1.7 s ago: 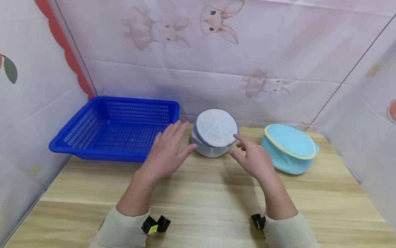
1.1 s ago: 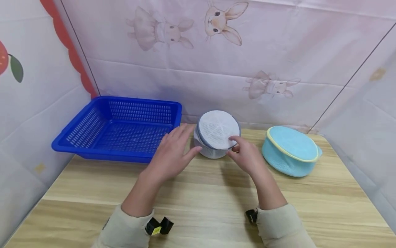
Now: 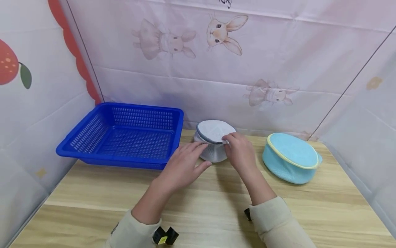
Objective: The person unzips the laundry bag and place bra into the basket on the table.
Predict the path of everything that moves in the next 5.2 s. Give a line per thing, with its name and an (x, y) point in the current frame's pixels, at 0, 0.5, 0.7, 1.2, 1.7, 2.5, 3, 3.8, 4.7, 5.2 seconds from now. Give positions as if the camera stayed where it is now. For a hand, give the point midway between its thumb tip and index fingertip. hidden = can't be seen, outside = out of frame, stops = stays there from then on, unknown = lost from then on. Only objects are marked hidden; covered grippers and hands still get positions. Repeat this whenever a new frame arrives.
white round mesh laundry bag: (215, 141) (217, 147) (217, 152) (212, 160) (210, 164) stops
left hand: (207, 154) (209, 154) (211, 154) (212, 159) (209, 158) stops
right hand: (222, 142) (222, 148) (222, 152) (213, 158) (212, 158) (214, 156) (215, 155) (219, 155) (213, 158) (211, 158)

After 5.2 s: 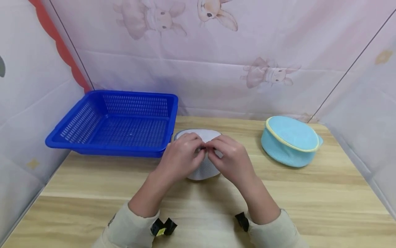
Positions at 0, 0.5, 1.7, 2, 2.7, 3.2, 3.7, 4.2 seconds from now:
right hand: (204, 148) (206, 149) (208, 146) (209, 144) (214, 143) (210, 145) (207, 146) (213, 143)

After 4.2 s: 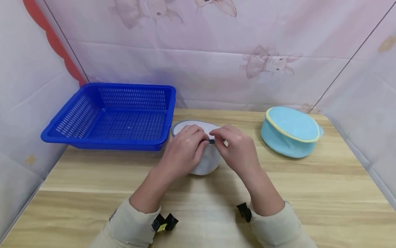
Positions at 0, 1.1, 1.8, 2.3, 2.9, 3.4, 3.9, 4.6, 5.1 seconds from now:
white round mesh laundry bag: (199, 147) (200, 148) (200, 148) (201, 147) (206, 143) stops
right hand: (211, 136) (209, 138) (212, 137) (221, 132) (212, 137) (210, 140) (214, 137) (221, 132) (215, 136)

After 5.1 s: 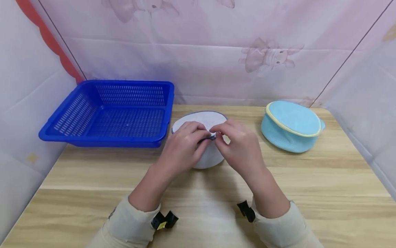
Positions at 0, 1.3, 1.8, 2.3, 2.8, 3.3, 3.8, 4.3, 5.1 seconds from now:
right hand: (213, 132) (222, 127) (220, 127) (209, 135) (209, 135) (212, 134) (218, 129) (219, 130) (208, 135)

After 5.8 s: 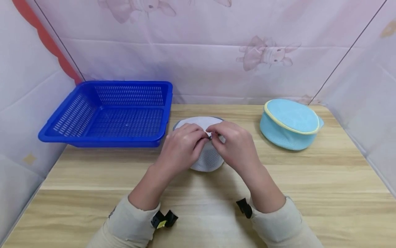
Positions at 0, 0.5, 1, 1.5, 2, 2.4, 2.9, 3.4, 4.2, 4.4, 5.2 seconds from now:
right hand: (209, 132) (218, 127) (214, 130) (205, 135) (211, 133) (218, 129) (208, 135) (205, 137) (217, 130) (214, 133) (209, 135)

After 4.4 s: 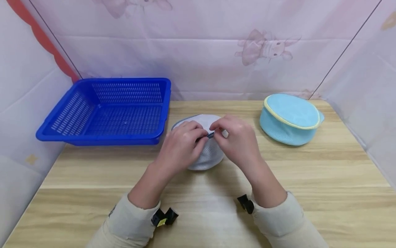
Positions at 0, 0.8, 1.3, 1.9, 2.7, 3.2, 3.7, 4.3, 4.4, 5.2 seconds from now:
right hand: (213, 130) (209, 132) (217, 127) (204, 135) (219, 125) (217, 126) (209, 132) (218, 125) (218, 125) (211, 134)

